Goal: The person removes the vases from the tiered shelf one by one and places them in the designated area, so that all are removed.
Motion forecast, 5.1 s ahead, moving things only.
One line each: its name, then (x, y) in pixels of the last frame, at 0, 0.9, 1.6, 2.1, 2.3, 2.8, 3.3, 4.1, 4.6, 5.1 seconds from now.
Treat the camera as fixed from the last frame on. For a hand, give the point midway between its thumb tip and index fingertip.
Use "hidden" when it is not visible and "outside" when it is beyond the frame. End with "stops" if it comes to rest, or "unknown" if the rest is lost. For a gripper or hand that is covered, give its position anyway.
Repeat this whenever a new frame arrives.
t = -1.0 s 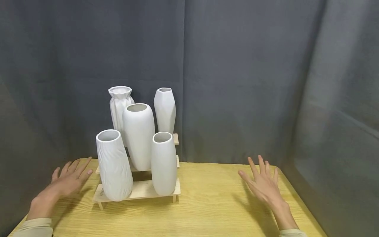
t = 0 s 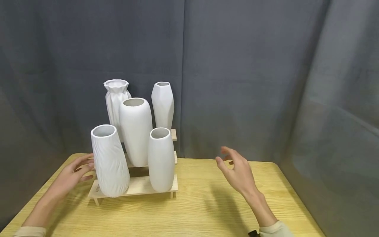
slim smooth white vase: (161, 160) (161, 160) (161, 160) (161, 158) (161, 158) (162, 159) (163, 160) (169, 156) (180, 149) (199, 141)
right hand: (218, 151) (176, 152) (167, 153) (166, 155) (166, 155) (166, 156) (167, 157) (173, 154) (184, 148) (202, 140)

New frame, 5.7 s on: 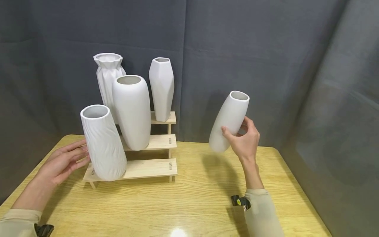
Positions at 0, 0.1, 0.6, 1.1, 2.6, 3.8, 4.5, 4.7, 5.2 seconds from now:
slim smooth white vase: (229, 122) (232, 122) (249, 126) (263, 133) (265, 137) (262, 138) stops
right hand: (229, 122) (232, 122) (248, 126) (262, 132) (266, 124) (181, 134) (138, 152) (129, 154) (117, 155)

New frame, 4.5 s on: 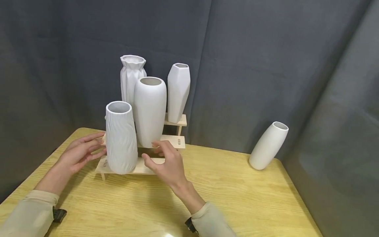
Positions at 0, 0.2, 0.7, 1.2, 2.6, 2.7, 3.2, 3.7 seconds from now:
white vase with wavy texture: (121, 138) (121, 138) (121, 138) (121, 139) (118, 143) (117, 144) (118, 141) (122, 134)
right hand: (151, 148) (143, 150) (132, 149) (129, 148) (126, 153) (125, 153) (126, 151) (130, 147)

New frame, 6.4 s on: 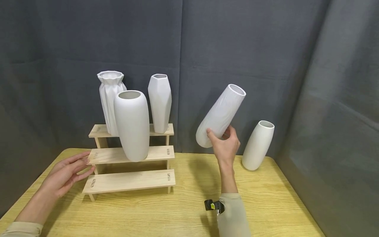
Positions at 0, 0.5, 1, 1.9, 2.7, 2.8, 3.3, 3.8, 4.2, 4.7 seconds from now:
white vase with wavy texture: (221, 116) (232, 127) (232, 136) (232, 140) stops
right hand: (215, 126) (227, 136) (229, 142) (228, 146) (235, 132) (234, 130) (205, 125) (163, 135) (147, 139) (142, 138)

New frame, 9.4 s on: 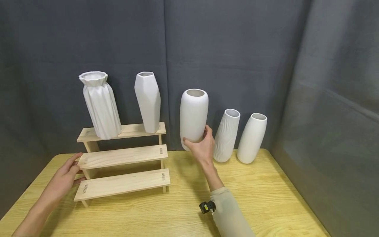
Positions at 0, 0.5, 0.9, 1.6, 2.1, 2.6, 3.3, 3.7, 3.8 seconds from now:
large rounded white vase: (194, 120) (196, 129) (197, 132) (197, 136) stops
right hand: (195, 130) (197, 137) (198, 140) (197, 144) (197, 144) (203, 126) (191, 122) (170, 118) (167, 115)

